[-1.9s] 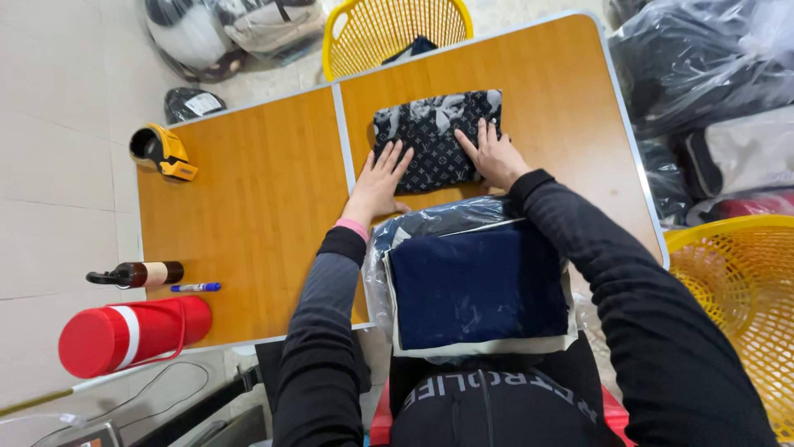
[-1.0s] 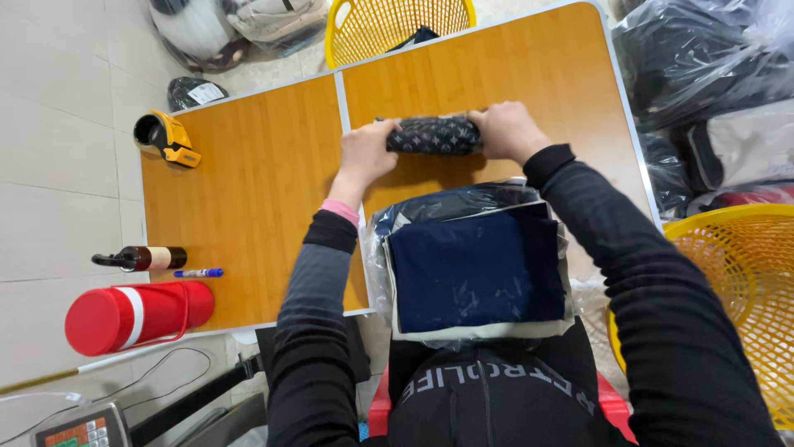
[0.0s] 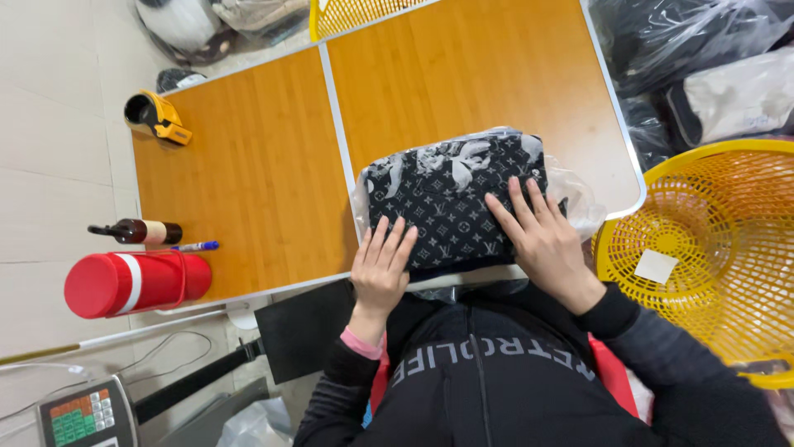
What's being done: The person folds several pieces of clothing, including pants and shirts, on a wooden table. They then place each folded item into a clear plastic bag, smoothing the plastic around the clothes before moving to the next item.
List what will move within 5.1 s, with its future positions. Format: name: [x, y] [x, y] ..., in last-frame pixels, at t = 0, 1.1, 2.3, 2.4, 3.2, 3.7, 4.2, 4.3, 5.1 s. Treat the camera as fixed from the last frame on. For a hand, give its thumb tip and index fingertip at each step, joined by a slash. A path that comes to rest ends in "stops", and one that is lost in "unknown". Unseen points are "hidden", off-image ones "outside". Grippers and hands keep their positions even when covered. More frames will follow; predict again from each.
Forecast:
clear plastic bag of folded clothes: [465, 209] [465, 209] [462, 185] stops
left hand: [395, 255]/[414, 225] [494, 193]/[482, 152] [517, 242]/[523, 180] [519, 235]/[523, 174] [513, 175]/[491, 133] [439, 124]/[433, 107] [422, 123]/[425, 105] [410, 120]/[420, 110] [385, 134]/[371, 132]
right hand: [520, 225]/[490, 190] [488, 207]/[484, 167] [560, 110]/[555, 116] [560, 120]/[553, 124] [503, 121]/[496, 81] [483, 213]/[478, 190] [444, 270]/[412, 223] [443, 271]/[411, 222] [369, 174]/[393, 107]

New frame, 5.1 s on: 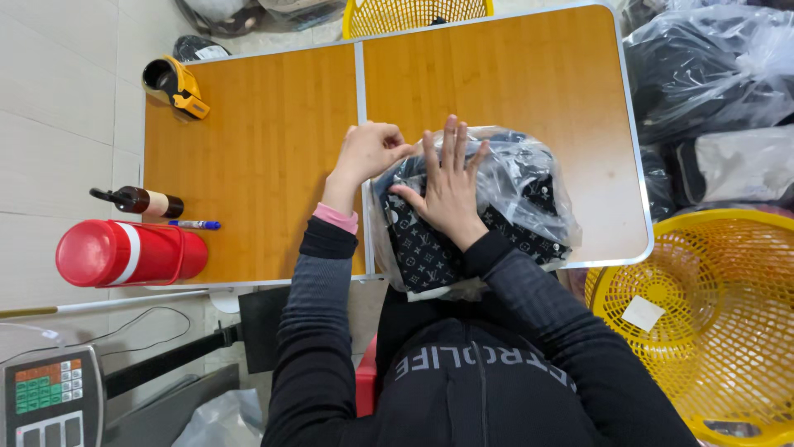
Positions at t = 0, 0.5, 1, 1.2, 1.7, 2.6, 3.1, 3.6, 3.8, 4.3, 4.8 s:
clear plastic bag of folded clothes: [473, 209] [474, 219] [475, 219] [473, 220] [471, 214] [457, 207] [456, 206] [452, 208] [450, 214] [455, 228] [470, 222]
left hand: [414, 154]/[400, 149] [405, 165]/[402, 166] [407, 167]/[389, 158] [391, 176]/[372, 163] [381, 193]/[377, 166] [354, 217]/[337, 156] [361, 216]/[358, 212] [366, 279]/[365, 269] [374, 305]/[372, 291] [424, 338]/[418, 326] [439, 302]/[425, 295]
right hand: [393, 191]/[431, 131] [385, 221]/[418, 149] [386, 224]/[415, 151] [389, 225]/[414, 152] [383, 221]/[406, 150] [377, 221]/[387, 162] [390, 271]/[403, 200] [435, 281]/[404, 250] [439, 274]/[405, 250] [439, 280]/[406, 246] [494, 294]/[489, 283]

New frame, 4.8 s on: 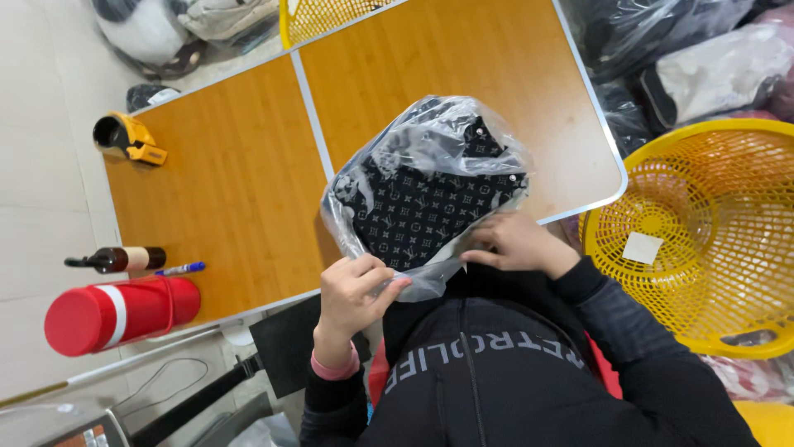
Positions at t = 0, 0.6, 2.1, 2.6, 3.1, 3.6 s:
black monogram-patterned folded garment: [428, 199] [421, 180] [400, 181] [388, 199] [369, 199] [376, 202]
clear plastic bag of folded clothes: [426, 195] [427, 189] [405, 187] [389, 202] [363, 204] [370, 195]
left hand: [409, 278]/[394, 274] [472, 233]/[476, 222] [445, 257]/[461, 244] [380, 252]/[380, 241] [217, 229]/[247, 236] [173, 98]/[214, 123]
right hand: [468, 259]/[462, 250] [502, 259]/[498, 250] [403, 302]/[409, 278] [443, 250]/[446, 216] [446, 174]/[449, 156] [494, 117]/[491, 97]

